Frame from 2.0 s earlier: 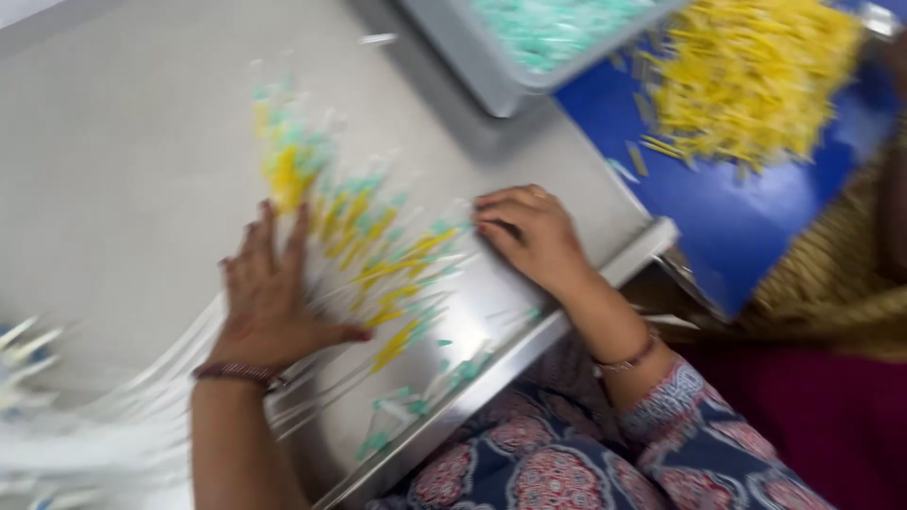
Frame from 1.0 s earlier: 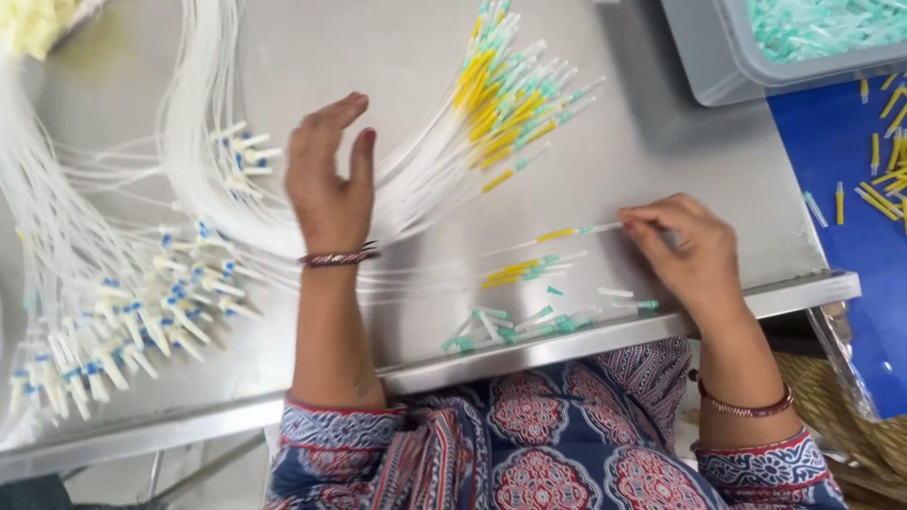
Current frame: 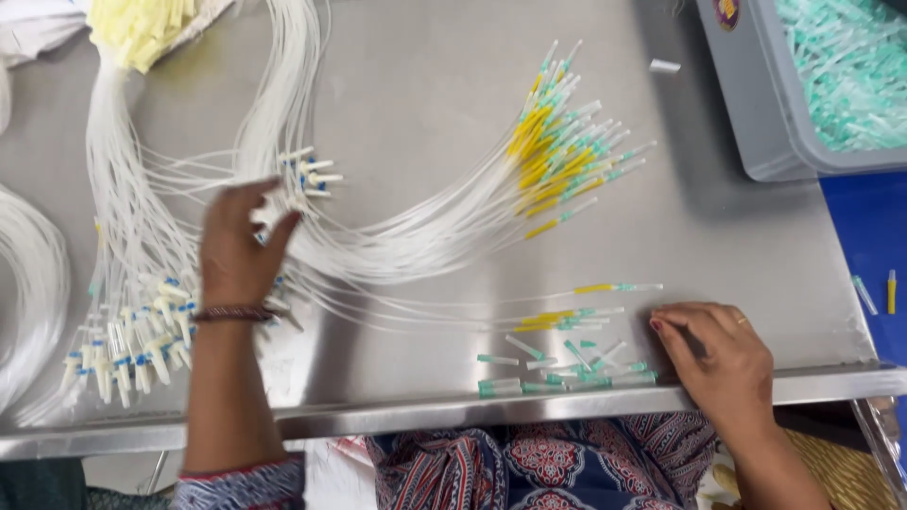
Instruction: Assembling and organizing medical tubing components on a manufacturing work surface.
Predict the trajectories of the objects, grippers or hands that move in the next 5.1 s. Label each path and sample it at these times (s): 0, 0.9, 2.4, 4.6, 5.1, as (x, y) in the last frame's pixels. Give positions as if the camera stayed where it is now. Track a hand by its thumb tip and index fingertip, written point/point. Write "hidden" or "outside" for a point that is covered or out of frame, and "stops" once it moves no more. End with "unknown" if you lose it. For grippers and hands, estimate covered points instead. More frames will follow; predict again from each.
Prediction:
bundle of clear tubing with yellow and green tips: (266, 163) (313, 78) (263, 246) outside (281, 178)
left hand: (304, 216)/(286, 181) (333, 86)/(283, 73) (344, 221)/(313, 200) unknown
right hand: (662, 322)/(664, 310) (689, 361)/(691, 345) (616, 260)/(639, 194) outside (253, 179)/outside

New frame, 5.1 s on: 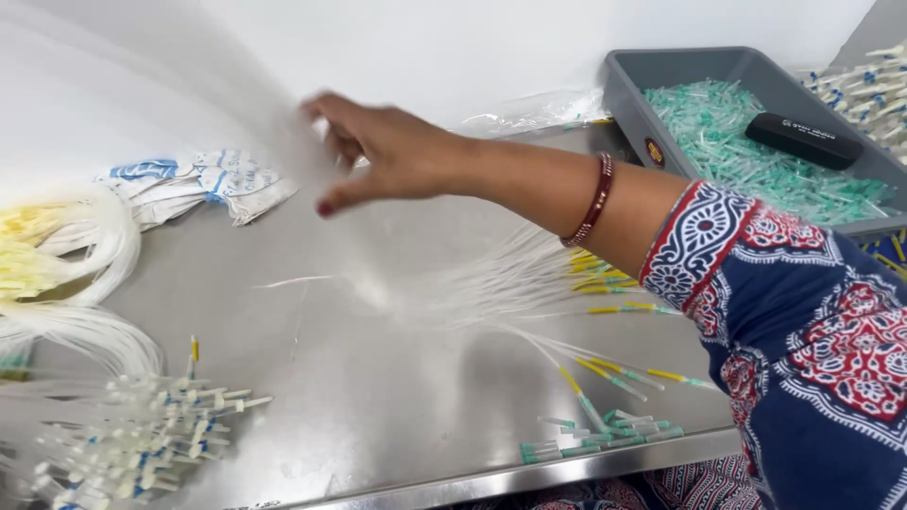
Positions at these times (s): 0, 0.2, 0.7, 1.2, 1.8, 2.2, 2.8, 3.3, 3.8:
bundle of clear tubing with yellow and green tips: (346, 198) (359, 201) (380, 205) (432, 207) stops
single clear tube with yellow and green tip: hidden hidden hidden (589, 386) (598, 380) (593, 344) (590, 347) (588, 345) (592, 357)
right hand: (326, 206)/(303, 110) (463, 177)/(450, 143) (670, 460)/(652, 432) (646, 454)/(635, 432) (681, 413)/(673, 391) (657, 370)/(650, 343) (648, 371)/(641, 347) (644, 371)/(640, 347) (652, 395)/(643, 380)

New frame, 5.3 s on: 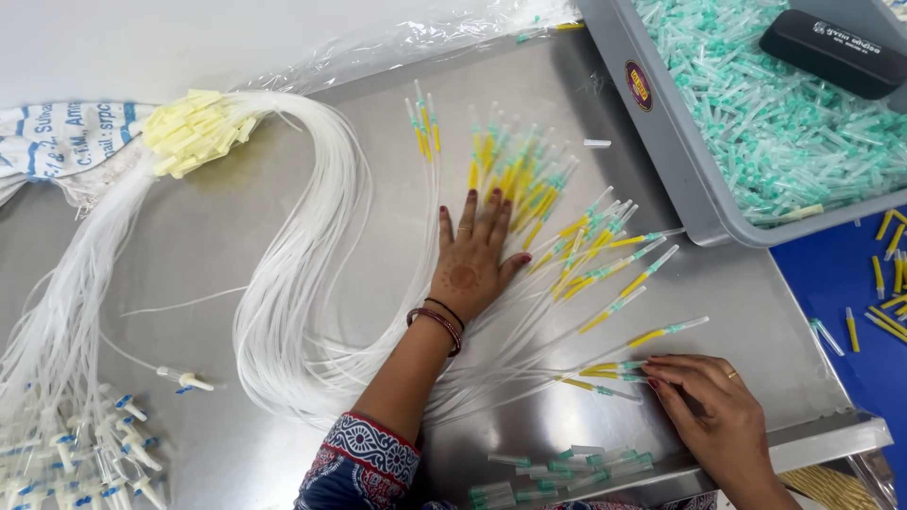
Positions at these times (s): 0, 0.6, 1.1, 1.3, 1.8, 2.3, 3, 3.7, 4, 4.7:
bundle of clear tubing with yellow and green tips: (300, 248) (305, 242) (307, 241) (310, 245) (312, 244) (305, 259) (311, 246) (316, 219) (273, 220) (206, 357)
left hand: (526, 254)/(503, 198) (509, 234)/(460, 191) (575, 355)/(581, 286) (536, 287)/(524, 225) (498, 234)/(441, 189) (544, 342)/(545, 286) (302, 248)/(251, 218) (340, 192)/(308, 186) (238, 137)/(220, 143) (234, 342)/(173, 363)
right hand: (655, 385)/(650, 365) (654, 387)/(648, 366) (650, 383)/(646, 363) (653, 385)/(646, 365) (654, 389)/(647, 369) (654, 389)/(648, 370) (664, 404)/(659, 388) (676, 422)/(674, 407) (673, 431)/(672, 419) (618, 385)/(594, 295)

